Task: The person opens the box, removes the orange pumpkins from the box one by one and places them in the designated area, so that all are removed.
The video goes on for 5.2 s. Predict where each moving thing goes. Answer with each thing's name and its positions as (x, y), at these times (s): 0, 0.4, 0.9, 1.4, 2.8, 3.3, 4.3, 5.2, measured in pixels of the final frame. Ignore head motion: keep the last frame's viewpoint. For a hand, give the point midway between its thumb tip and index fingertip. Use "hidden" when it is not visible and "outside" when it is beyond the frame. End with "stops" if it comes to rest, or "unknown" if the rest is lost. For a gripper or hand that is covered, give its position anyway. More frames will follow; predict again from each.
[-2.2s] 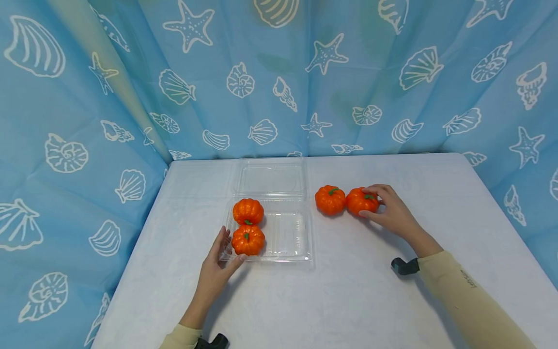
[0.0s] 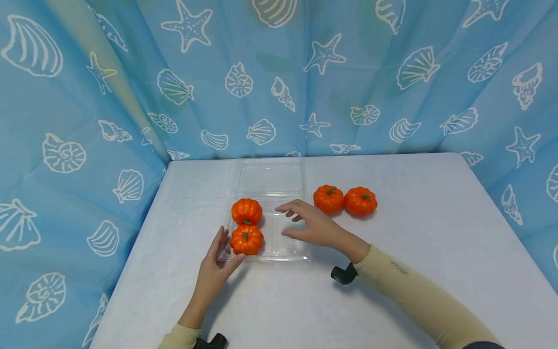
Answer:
small orange pumpkin: (247, 239) (247, 239) (247, 239) (246, 239) (265, 240) (266, 237) (288, 222) (325, 217)
right hand: (283, 220) (267, 230) (254, 237) (254, 239) (271, 239) (273, 236) (294, 222) (329, 217)

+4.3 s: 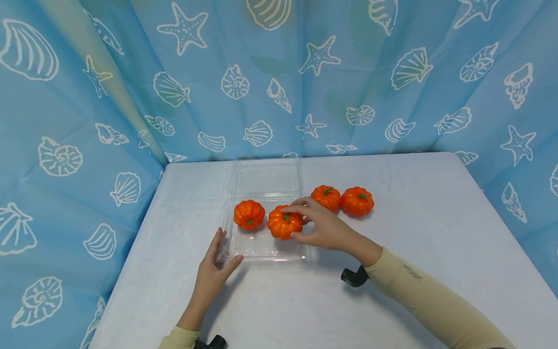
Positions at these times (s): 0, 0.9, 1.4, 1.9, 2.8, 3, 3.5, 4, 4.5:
small orange pumpkin: (285, 222) (322, 215) (328, 225) stops
right hand: (292, 222) (326, 217) (331, 227) (331, 227) (333, 223) (331, 220) (315, 211) (293, 200) (268, 196)

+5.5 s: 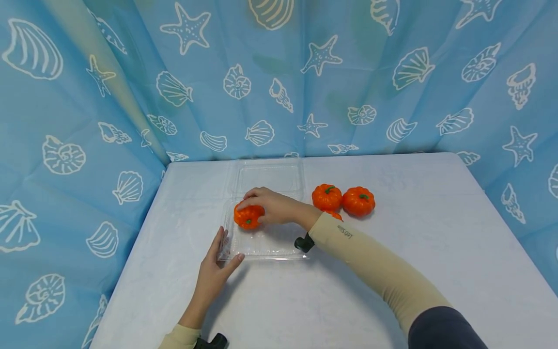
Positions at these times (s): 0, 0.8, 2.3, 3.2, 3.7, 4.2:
small orange pumpkin: (248, 215) (257, 227) (273, 224) (306, 211) (340, 206) (362, 217)
right hand: (253, 214) (262, 222) (279, 218) (315, 207) (348, 202) (369, 211)

